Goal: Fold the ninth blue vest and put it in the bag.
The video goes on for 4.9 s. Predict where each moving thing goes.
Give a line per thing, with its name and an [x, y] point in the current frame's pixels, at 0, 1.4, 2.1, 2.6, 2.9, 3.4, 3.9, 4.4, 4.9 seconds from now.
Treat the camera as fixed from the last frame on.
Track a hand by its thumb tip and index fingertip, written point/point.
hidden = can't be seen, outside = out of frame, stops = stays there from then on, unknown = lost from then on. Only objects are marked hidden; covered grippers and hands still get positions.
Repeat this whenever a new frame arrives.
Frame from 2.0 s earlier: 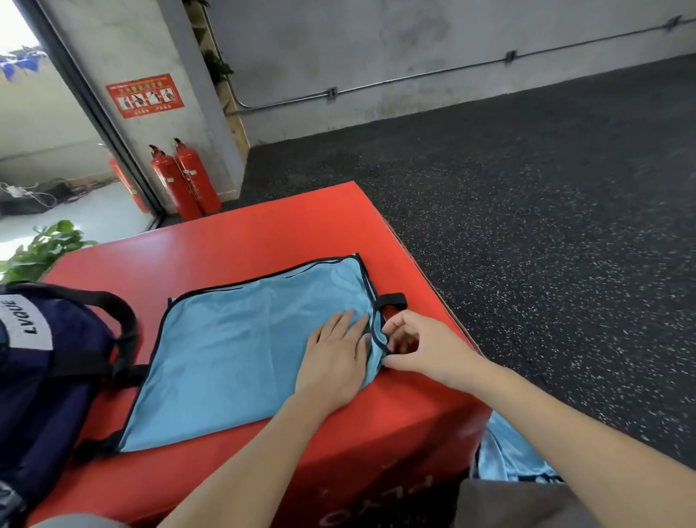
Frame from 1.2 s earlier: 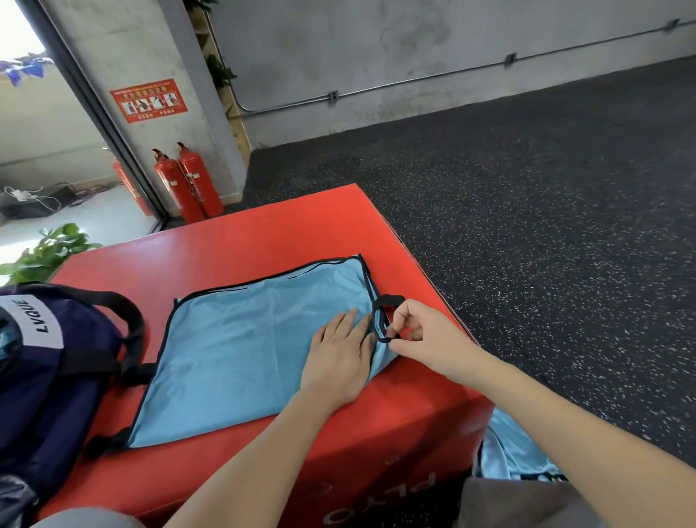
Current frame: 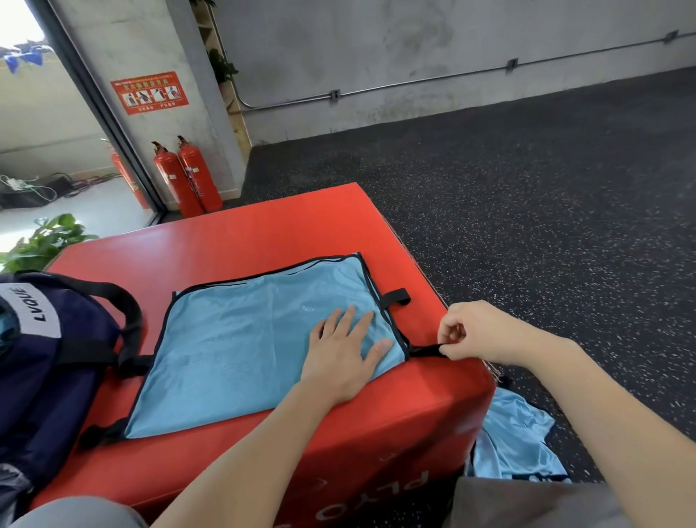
light blue vest with black trim: [265, 343] [262, 346] [300, 290] [297, 293] [256, 316] [224, 338] [234, 354] [228, 384] [242, 443]
left hand: [384, 340]/[369, 309] [178, 446]/[172, 434] [227, 297]/[212, 304] [223, 324]/[220, 309] [175, 412]/[186, 374] [145, 431]/[161, 408] [168, 498]/[173, 444] [153, 513]/[150, 506] [131, 432]/[100, 460]
right hand: [444, 353]/[444, 351] [340, 384]/[343, 351] [344, 359]/[348, 346] [330, 361]/[349, 354] [204, 417]/[230, 407] [257, 396]/[262, 388] [320, 451]/[321, 403] [336, 443]/[334, 437] [321, 375]/[325, 384]

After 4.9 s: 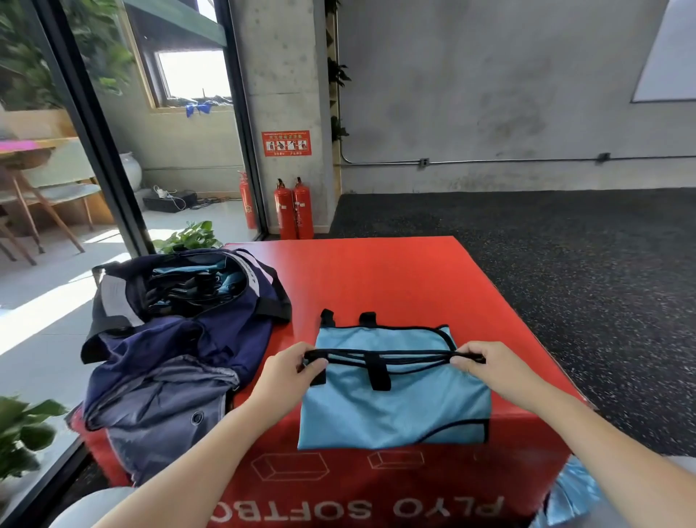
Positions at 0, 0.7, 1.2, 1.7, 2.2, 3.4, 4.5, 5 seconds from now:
light blue vest with black trim: [394, 390] [391, 377] [378, 377] [379, 377] [388, 380] [392, 354] [386, 348] [385, 343]
left hand: [323, 361]/[314, 368] [331, 330]/[322, 325] [334, 329]/[328, 313] [340, 323]/[339, 320] [337, 323]/[332, 325] [397, 310]/[409, 308] [361, 356]/[355, 334] [373, 400]/[370, 377]
right hand: [450, 361]/[453, 368] [422, 330]/[428, 329] [365, 325]/[372, 320] [373, 337]/[367, 303] [395, 327]/[393, 326] [422, 333]/[438, 340] [407, 340]/[435, 324] [416, 386]/[410, 362]

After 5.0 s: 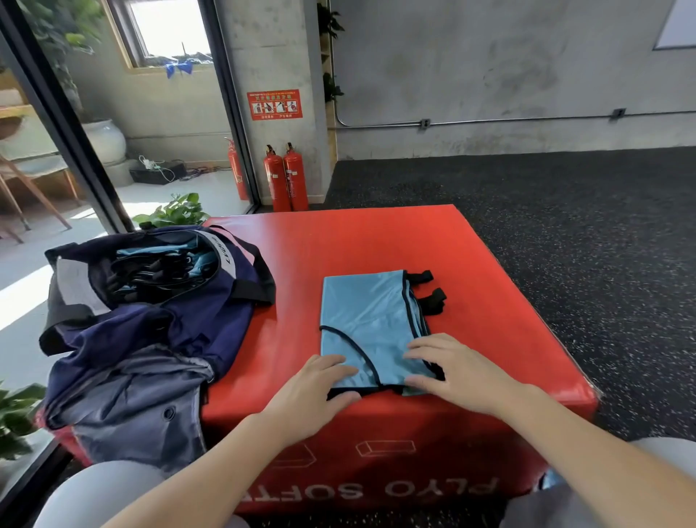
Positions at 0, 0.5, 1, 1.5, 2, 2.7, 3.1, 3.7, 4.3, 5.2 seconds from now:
light blue vest with black trim: [373, 330] [376, 350] [386, 338] [387, 329] [386, 331] [391, 319] [383, 305] [382, 300] [393, 330] [390, 337]
left hand: [359, 394]/[357, 366] [340, 408]/[345, 404] [338, 327]/[342, 329] [342, 319]/[334, 300] [327, 322]/[334, 322] [356, 325]/[361, 324] [362, 340]/[368, 341] [367, 334]/[367, 333] [371, 312]/[367, 319] [372, 322]/[382, 322]
right hand: [406, 379]/[401, 350] [432, 411]/[426, 406] [423, 323]/[432, 328] [399, 298]/[409, 306] [394, 294]/[400, 283] [401, 312]/[407, 311] [383, 351]/[390, 346] [385, 347]/[394, 334] [414, 313]/[421, 321] [393, 308]/[403, 312]

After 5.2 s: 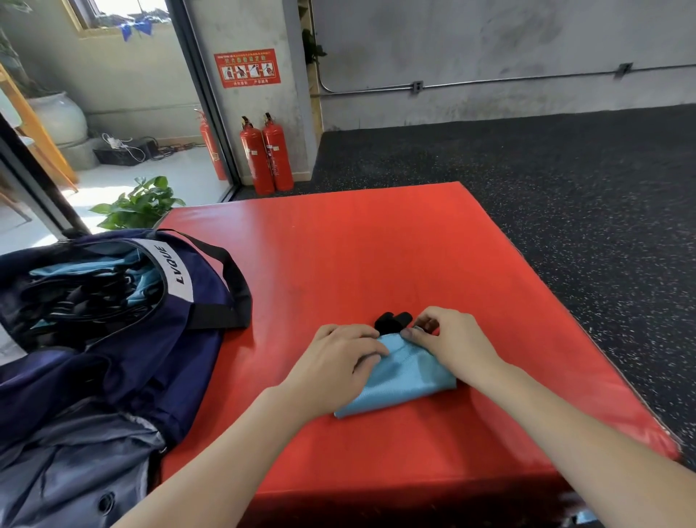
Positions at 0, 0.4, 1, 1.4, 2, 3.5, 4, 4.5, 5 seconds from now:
light blue vest with black trim: [400, 372] [378, 361] [374, 371] [338, 363] [166, 350] [35, 274] hidden hidden hidden
navy duffel bag: [98, 365] [98, 365] [98, 365] [98, 365] [98, 365] [124, 369] [36, 302] outside [3, 190]
left hand: [375, 353]/[389, 351] [355, 362]/[353, 367] [352, 355]/[370, 335] [311, 343]/[321, 336] [153, 371]/[125, 318] [19, 325]/outside outside outside outside
right hand: [401, 329]/[414, 332] [395, 347]/[411, 336] [390, 371]/[382, 357] [369, 383]/[365, 362] [241, 331]/[237, 332] [78, 330]/[129, 322] outside/[6, 144] outside outside

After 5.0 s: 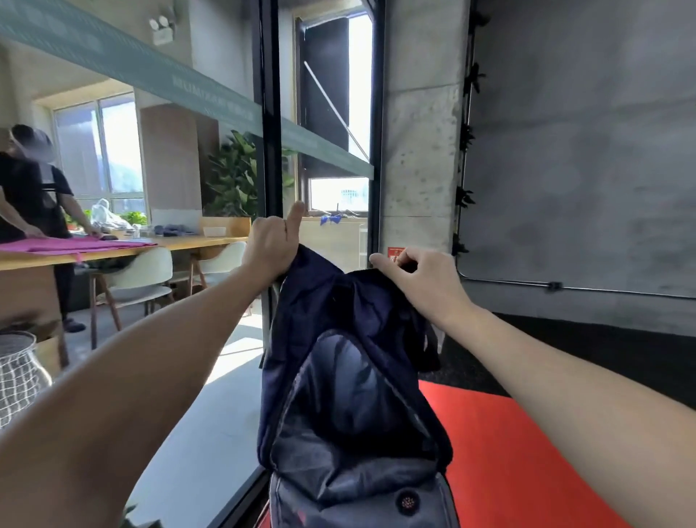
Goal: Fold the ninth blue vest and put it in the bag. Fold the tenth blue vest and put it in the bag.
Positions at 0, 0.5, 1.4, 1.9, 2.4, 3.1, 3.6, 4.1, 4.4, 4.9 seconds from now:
navy duffel bag: [350, 381] outside outside outside stops
left hand: [304, 205]/[283, 253] [313, 455]/[289, 469] [302, 429]/[291, 420] [542, 527]/[519, 502] outside unknown
right hand: [374, 256]/[401, 280] [362, 475]/[391, 492] [359, 446]/[375, 456] outside outside unknown

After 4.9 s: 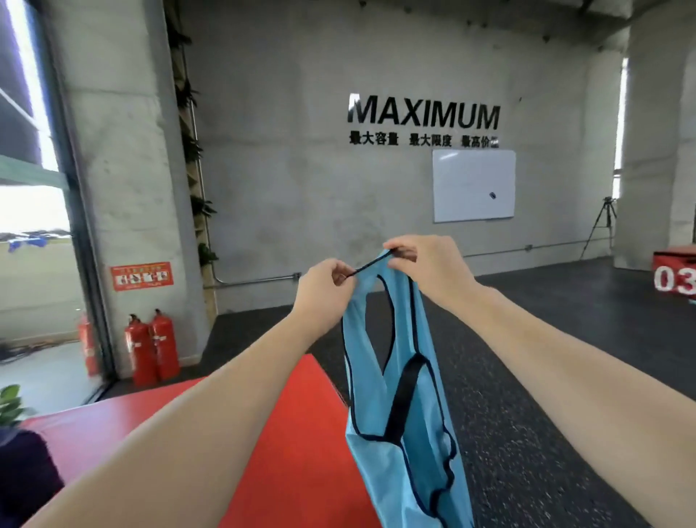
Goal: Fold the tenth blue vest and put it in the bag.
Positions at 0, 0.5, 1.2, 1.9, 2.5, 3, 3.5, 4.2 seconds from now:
light blue vest with black trim: [405, 408] [294, 325] [201, 354] [137, 412] [210, 475] [249, 527] [240, 524] [199, 359]
left hand: [353, 279]/[353, 276] [196, 184]/[192, 191] [156, 162]/[151, 175] [112, 218]/[109, 227] [144, 409]/[149, 397] [154, 524]/[138, 505] [119, 501]/[145, 484] [106, 221]/[88, 154]
right hand: [391, 264]/[387, 249] [301, 132]/[296, 129] [185, 216]/[198, 197] [93, 279]/[116, 269] [210, 309]/[210, 316] [249, 408]/[248, 416] [249, 406]/[250, 415] [250, 199]/[254, 184]

